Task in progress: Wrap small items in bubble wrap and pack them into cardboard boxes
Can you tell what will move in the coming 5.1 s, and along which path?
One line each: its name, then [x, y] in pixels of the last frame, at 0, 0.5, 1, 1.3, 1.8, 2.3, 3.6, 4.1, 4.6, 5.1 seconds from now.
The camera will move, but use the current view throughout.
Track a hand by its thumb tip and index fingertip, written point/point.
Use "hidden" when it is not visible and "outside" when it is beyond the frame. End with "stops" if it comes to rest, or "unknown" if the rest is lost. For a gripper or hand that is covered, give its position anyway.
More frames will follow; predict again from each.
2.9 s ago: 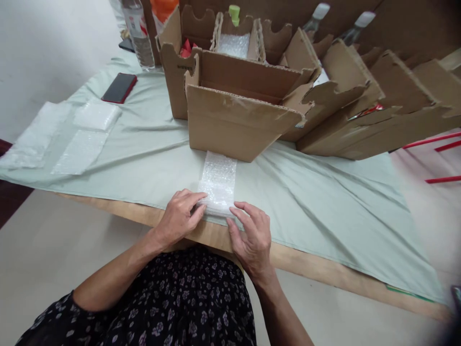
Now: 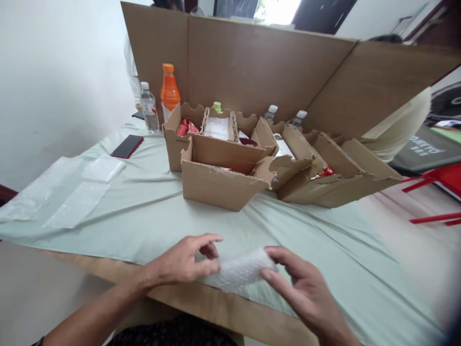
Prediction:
bubble wrap bundle: [243, 269] [257, 153] [237, 174] [240, 173] [241, 171] [241, 171] [241, 171] [241, 171] hidden hidden
open cardboard box with red snack packets: [222, 175] [222, 175] [222, 175] [222, 175] [222, 175] [236, 219] [148, 177] [141, 158] [151, 137] [153, 134]
left hand: [217, 266]/[224, 241] [207, 224]/[214, 224] [209, 222]/[215, 223] [207, 220]/[214, 220] [188, 191]/[176, 169] [196, 245]/[192, 221] [141, 209]/[132, 191] [143, 190]/[134, 178] [149, 163]/[146, 154] [151, 166]/[146, 152]
right hand: [262, 266]/[259, 261] [265, 155]/[266, 151] [241, 171]/[245, 172] [248, 170]/[245, 173] [249, 205]/[260, 188] [255, 245]/[259, 234] [185, 225]/[178, 208] [173, 205]/[170, 185] [176, 203]/[170, 193] [176, 202]/[169, 195]

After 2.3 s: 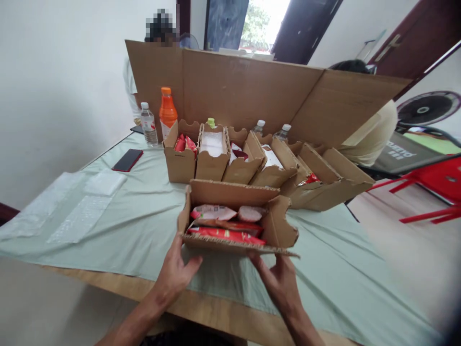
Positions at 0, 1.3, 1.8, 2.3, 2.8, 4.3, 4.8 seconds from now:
open cardboard box with red snack packets: [232, 225] [150, 190] [143, 173] [152, 153] stops
left hand: [197, 252]/[192, 230] [143, 221]/[134, 203] [145, 202]/[135, 191] [149, 176]/[146, 167] stops
right hand: [251, 249]/[255, 239] [185, 234]/[178, 218] [173, 216]/[169, 196] [176, 213]/[170, 204] [176, 212]/[169, 205] [182, 155]/[180, 157] [196, 199]/[193, 194]

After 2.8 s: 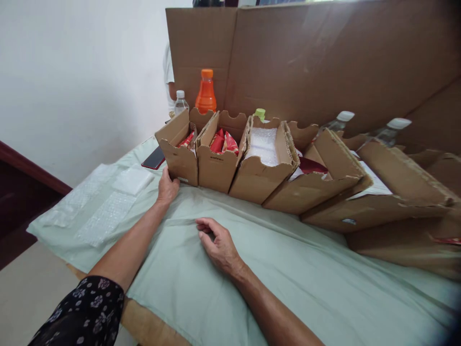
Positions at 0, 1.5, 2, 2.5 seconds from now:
right hand: [202, 234]/[194, 223] [217, 160]/[215, 162] [232, 229]/[227, 217] outside

